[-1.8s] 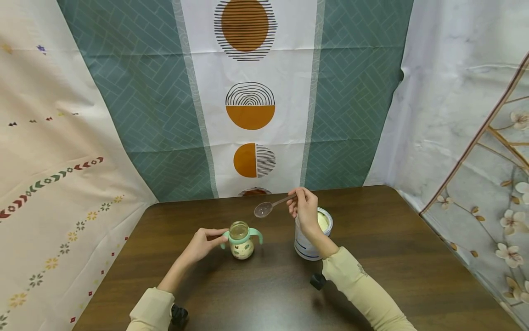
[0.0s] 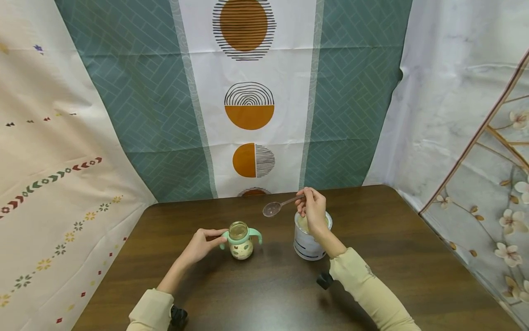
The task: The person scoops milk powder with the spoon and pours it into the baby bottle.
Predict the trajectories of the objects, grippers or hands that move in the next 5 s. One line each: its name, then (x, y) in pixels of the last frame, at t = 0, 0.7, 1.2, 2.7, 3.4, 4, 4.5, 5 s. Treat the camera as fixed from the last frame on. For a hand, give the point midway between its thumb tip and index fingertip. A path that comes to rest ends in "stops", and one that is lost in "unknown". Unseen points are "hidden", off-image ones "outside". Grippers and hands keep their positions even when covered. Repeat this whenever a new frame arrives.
metal spoon: (284, 203) (288, 204) (293, 204) (316, 203) (319, 208) (318, 213) (310, 220) (311, 221)
right hand: (299, 193) (303, 194) (307, 194) (330, 189) (332, 192) (322, 202) (307, 217) (310, 216)

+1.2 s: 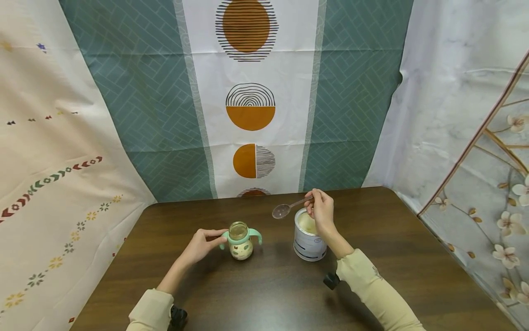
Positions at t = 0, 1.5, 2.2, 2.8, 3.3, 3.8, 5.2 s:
metal spoon: (293, 205) (316, 204) (320, 208) (319, 213) (311, 220) stops
right hand: (308, 195) (331, 190) (332, 193) (322, 203) (308, 217) (311, 217) (317, 201)

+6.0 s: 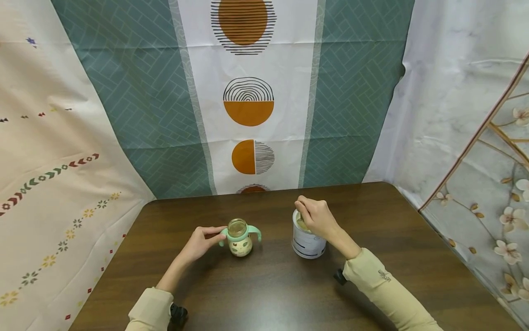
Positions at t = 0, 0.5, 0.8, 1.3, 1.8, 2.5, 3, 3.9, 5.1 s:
metal spoon: (301, 216) (305, 217) (308, 216) (312, 216) (316, 212) (317, 209) (317, 206) (316, 203) (311, 199)
right hand: (295, 207) (306, 201) (310, 199) (320, 199) (327, 198) (328, 196) (331, 193) (331, 192) (328, 190)

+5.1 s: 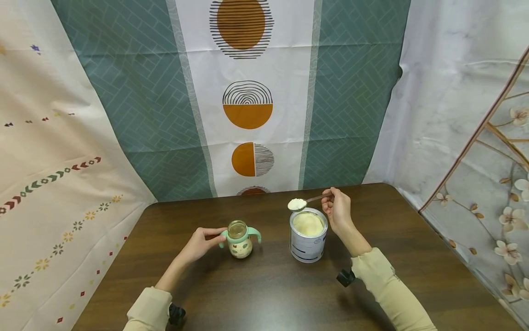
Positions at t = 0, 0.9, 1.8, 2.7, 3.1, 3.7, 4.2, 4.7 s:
metal spoon: (310, 200) (303, 200) (296, 200) (290, 201) (286, 202) (282, 202) (279, 204) (276, 206)
right hand: (326, 191) (320, 190) (312, 190) (306, 191) (302, 192) (298, 193) (294, 194) (291, 195)

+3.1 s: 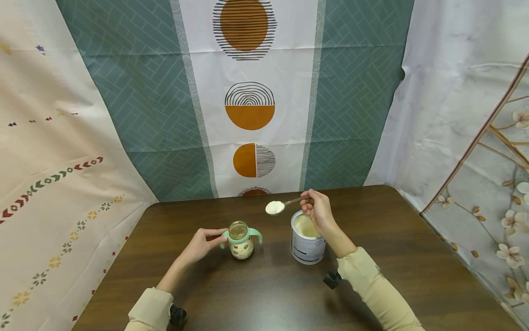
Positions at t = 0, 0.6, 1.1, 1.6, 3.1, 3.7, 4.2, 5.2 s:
metal spoon: (288, 203) (284, 203) (280, 205) (277, 207) (266, 209) (261, 208) (256, 212) (250, 219)
right hand: (303, 193) (300, 194) (296, 195) (293, 196) (280, 197) (275, 197) (269, 200) (260, 206)

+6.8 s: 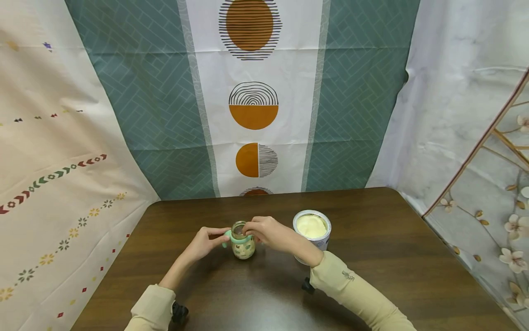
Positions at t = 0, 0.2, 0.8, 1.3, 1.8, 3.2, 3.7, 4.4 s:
metal spoon: (243, 228) (244, 228) (249, 224) (250, 227) (251, 223) (264, 212) (272, 211) (288, 203)
right hand: (244, 236) (245, 232) (251, 225) (252, 233) (255, 221) (274, 203) (284, 199) (305, 193)

